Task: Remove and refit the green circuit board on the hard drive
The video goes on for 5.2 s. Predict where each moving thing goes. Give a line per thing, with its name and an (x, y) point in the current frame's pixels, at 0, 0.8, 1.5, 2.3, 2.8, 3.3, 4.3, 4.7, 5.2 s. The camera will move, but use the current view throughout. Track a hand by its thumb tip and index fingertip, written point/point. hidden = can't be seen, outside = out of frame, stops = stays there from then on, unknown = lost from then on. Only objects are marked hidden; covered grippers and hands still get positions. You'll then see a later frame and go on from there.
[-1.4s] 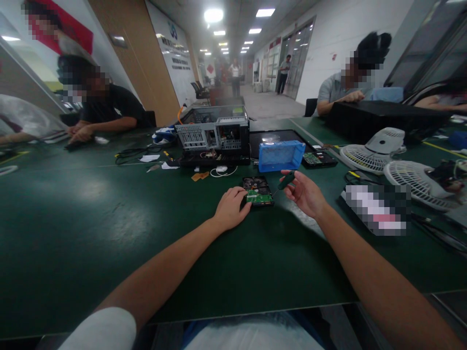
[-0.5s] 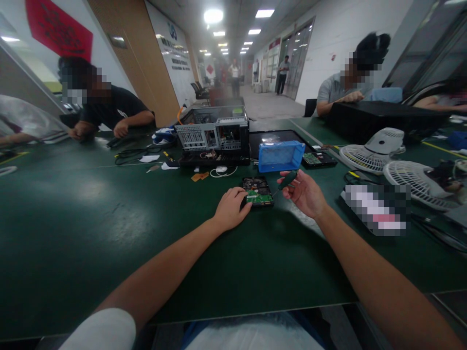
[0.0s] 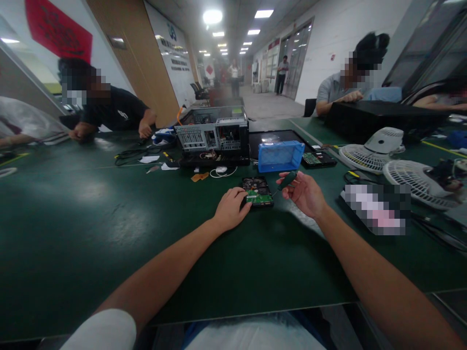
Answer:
right hand: (299, 171)/(283, 175) (294, 178)/(292, 182) (292, 179)/(284, 183) (291, 177)/(282, 176) (291, 181)/(287, 180) (293, 179)/(286, 181) (289, 181)/(282, 184) (291, 179)/(286, 177) (293, 181)/(287, 178)

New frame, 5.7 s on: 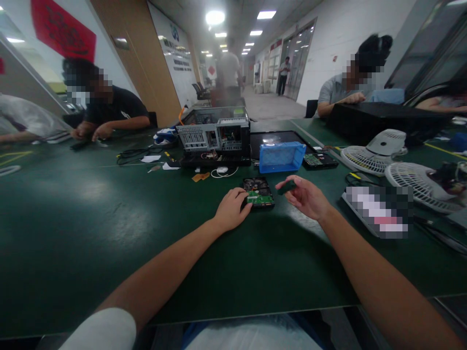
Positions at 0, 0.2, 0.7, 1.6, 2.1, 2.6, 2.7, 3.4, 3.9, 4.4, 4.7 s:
right hand: (294, 178)/(287, 181) (295, 177)/(285, 174) (294, 176)/(288, 173) (296, 173)/(285, 171) (296, 173)/(285, 177) (294, 174)/(285, 174) (295, 173)/(285, 174) (293, 173)/(286, 178) stops

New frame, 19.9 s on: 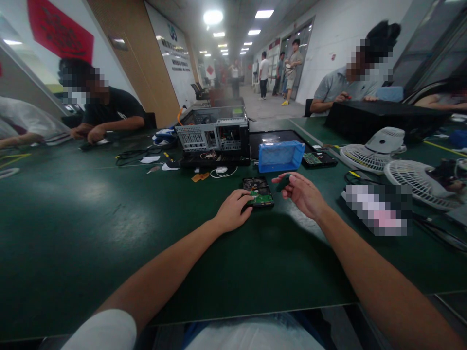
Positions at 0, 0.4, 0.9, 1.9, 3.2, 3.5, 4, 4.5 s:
left hand: (251, 208)/(256, 198) (251, 208)/(256, 198) (251, 208)/(256, 198) (251, 208)/(255, 198) (252, 207)/(252, 188) (253, 207)/(250, 187) (253, 208)/(251, 189) (249, 202)/(252, 191)

